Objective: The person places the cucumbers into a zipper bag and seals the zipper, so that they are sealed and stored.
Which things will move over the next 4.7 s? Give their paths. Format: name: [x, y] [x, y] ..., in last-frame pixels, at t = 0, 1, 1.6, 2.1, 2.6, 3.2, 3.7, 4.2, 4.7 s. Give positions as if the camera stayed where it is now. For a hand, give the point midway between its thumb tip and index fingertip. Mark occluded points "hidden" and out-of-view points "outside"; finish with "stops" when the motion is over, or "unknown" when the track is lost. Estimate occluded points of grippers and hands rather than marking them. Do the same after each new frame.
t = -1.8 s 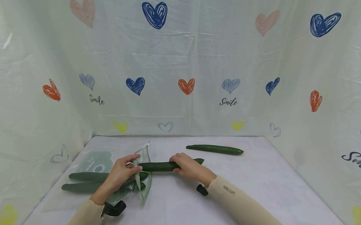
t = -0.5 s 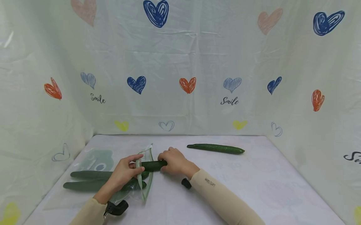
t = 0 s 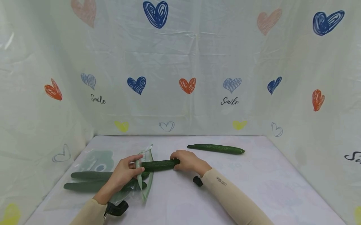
green cucumber: [149, 166] [134, 165] [133, 167] [133, 167] [132, 166] [119, 166] [118, 166] [118, 166] [113, 166]
right hand: [170, 166] [151, 167] [156, 169] [156, 170] [155, 167] [141, 166] [142, 169] [146, 168] [141, 168]

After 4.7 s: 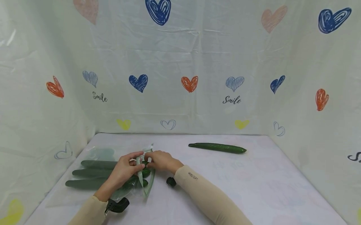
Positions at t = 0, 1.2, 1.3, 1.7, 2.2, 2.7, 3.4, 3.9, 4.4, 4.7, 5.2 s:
green cucumber: [218, 147] [218, 147] [218, 147] [218, 147] [218, 147] [218, 147] [205, 149] [175, 155] [162, 159] [152, 157] [151, 158]
right hand: [143, 166] [177, 159] [184, 157] [207, 149] [218, 148] [220, 149] [208, 152] [179, 158] [160, 162] [153, 159] [154, 160]

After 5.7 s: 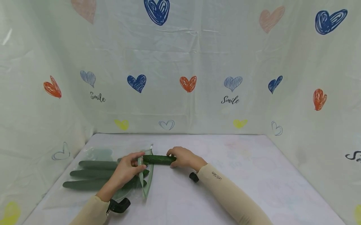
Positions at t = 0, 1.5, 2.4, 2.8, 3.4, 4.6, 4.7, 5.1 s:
green cucumber: [148, 159] [129, 159] [123, 158] [120, 157] [117, 157] [115, 157] stops
right hand: [166, 163] [156, 161] [148, 159] [145, 159] [144, 158] [144, 160] [144, 160] [149, 156]

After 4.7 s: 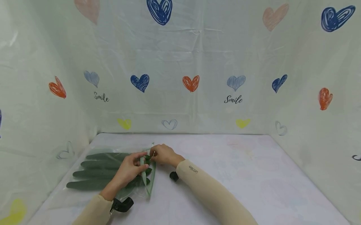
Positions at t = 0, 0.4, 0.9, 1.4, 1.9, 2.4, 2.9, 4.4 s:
left hand: [145, 160] [147, 162] [146, 160] [142, 144] [147, 140] [148, 144] [148, 144] [146, 138]
right hand: [147, 160] [152, 156] [150, 144] [149, 144] [150, 145] [149, 146] [150, 148] [150, 181]

